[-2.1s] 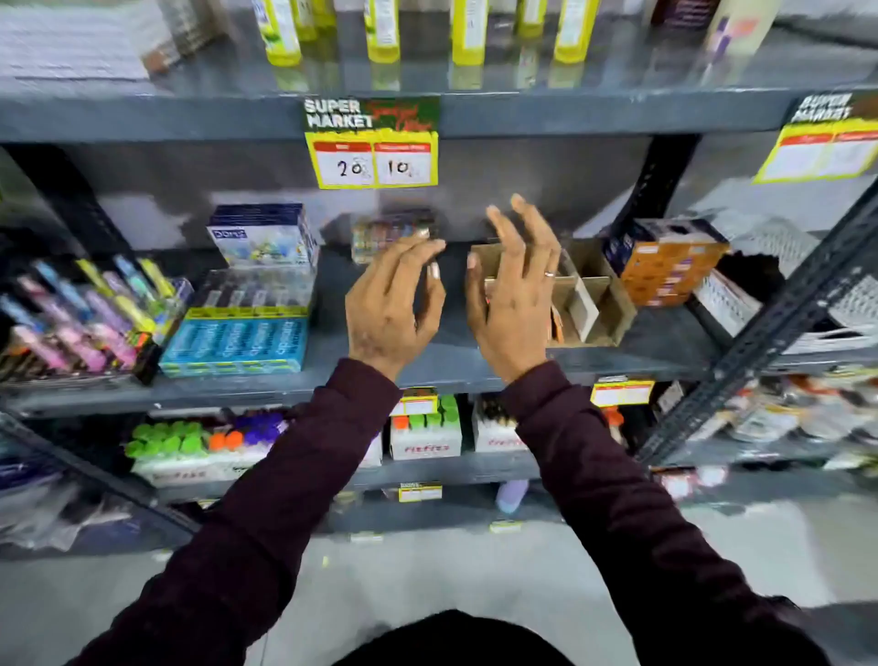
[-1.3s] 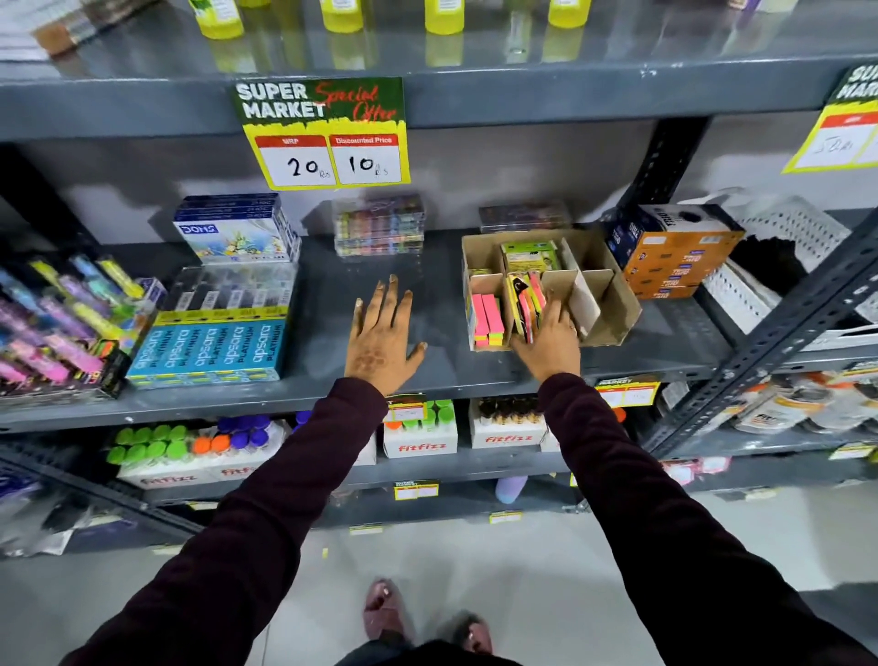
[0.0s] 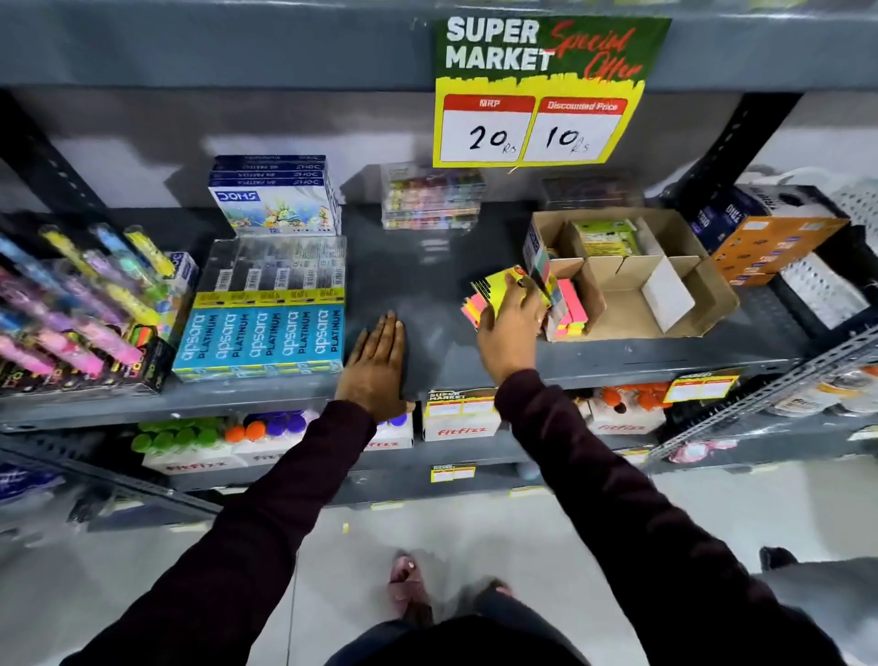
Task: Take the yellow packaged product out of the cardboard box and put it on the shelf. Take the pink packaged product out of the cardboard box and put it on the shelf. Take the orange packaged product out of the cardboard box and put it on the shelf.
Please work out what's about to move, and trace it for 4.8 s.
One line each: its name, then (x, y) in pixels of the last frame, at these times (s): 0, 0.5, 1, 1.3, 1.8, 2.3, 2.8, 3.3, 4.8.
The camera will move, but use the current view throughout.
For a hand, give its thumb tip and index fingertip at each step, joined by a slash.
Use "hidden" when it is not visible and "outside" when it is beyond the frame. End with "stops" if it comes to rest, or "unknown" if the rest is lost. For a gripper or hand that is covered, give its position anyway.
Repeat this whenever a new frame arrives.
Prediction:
yellow sticky note pack: (502, 290) (488, 267) (408, 272) (404, 268) (410, 274) stops
pink sticky note pack: hidden (509, 295) (509, 295) (509, 295) (505, 304) (486, 253) (482, 263) (490, 259) (490, 259)
orange sticky note pack: hidden hidden hidden hidden hidden (499, 313) (499, 313) (493, 310) (438, 330)
left hand: (419, 395)/(396, 322) (408, 392)/(395, 326) (421, 392)/(392, 333) (421, 399)/(386, 335) (419, 395)/(386, 326) (424, 404)/(385, 348) (425, 397)/(384, 350) (420, 417)/(383, 349) (415, 415)/(383, 350)
right hand: (502, 302)/(524, 273) (483, 273)/(499, 256) (414, 284)/(422, 265) (397, 291)/(414, 270) (499, 306)/(517, 286) (487, 243)/(496, 244) (488, 275)/(505, 264) (492, 321)/(517, 292) (445, 240)/(438, 240)

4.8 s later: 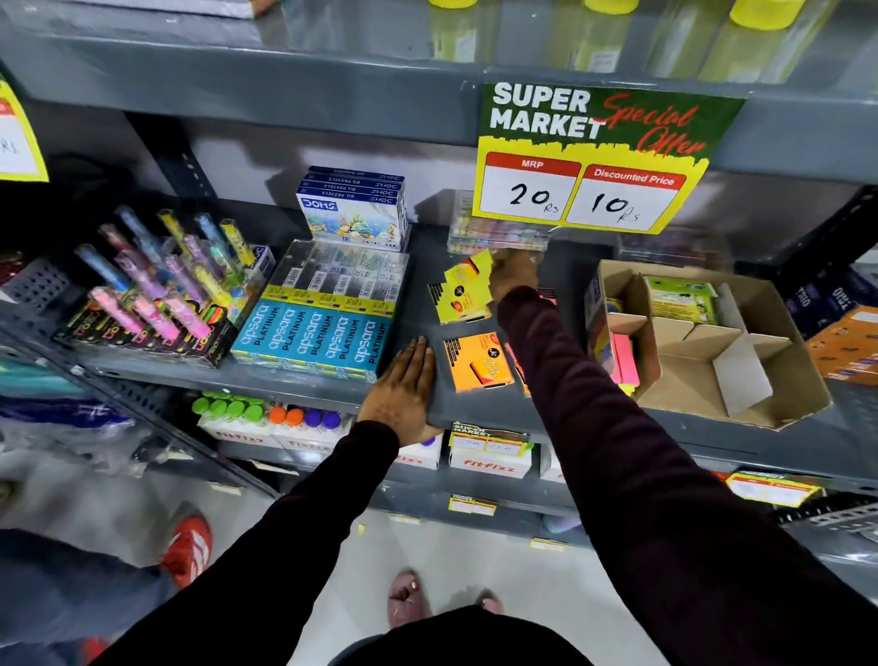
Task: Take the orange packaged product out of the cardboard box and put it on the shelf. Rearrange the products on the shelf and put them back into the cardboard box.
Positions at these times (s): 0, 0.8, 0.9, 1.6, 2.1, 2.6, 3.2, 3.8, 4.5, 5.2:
yellow sticky note pack: (471, 276) (459, 300) stops
pink sticky note pack: hidden (533, 359) (532, 351) (532, 307) (532, 308) (532, 308) (532, 308) (532, 308) (532, 308) (544, 300)
orange sticky note pack: hidden hidden (543, 377) (543, 377) (538, 338) (471, 364) (474, 364) (690, 356) (679, 379) (679, 379)
left hand: (437, 441)/(420, 370) (439, 445)/(420, 365) (439, 445)/(420, 364) (447, 436)/(421, 368) (441, 445)/(421, 366) (448, 426)/(425, 348) (441, 442)/(423, 364) (441, 440)/(420, 357) (439, 431)/(422, 354) (443, 439)/(422, 366)
right hand: (502, 273)/(496, 271) (534, 375)/(561, 351) (535, 366)/(561, 343) (546, 329)/(564, 311) (553, 313)/(554, 306) (481, 357)/(506, 343) (475, 394)/(499, 350) (664, 357)/(706, 372) (565, 296)/(581, 301) (529, 322)/(598, 286)

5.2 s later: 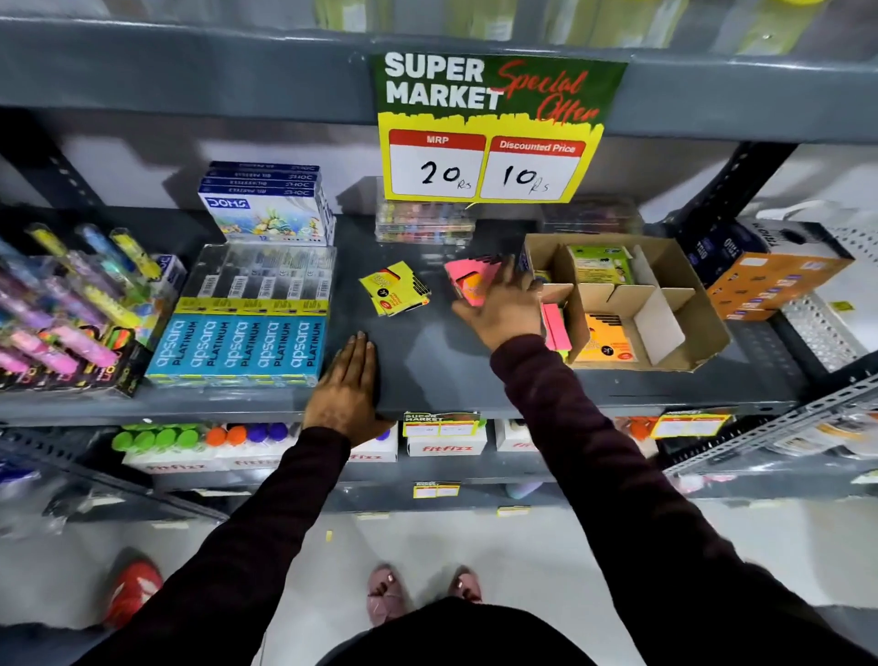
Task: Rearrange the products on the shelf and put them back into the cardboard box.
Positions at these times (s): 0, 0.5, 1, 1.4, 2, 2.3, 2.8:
yellow sticky note pack: (394, 288) (394, 288) (394, 288) (386, 286) (484, 280) (618, 306) (602, 315)
pink sticky note pack: (473, 279) (607, 317) (603, 334) (603, 334) (603, 334) (603, 334) hidden
left hand: (394, 431)/(363, 361) (411, 410)/(361, 364) (394, 429)/(358, 358) (397, 419)/(358, 369) (396, 436)/(362, 364) (400, 429)/(361, 363) (398, 436)/(358, 355)
right hand: (463, 302)/(523, 258) (586, 321)/(644, 318) (509, 283)/(547, 277) (372, 318)/(416, 278) (481, 306)/(538, 267) (599, 315)/(658, 323) (596, 318)/(622, 317)

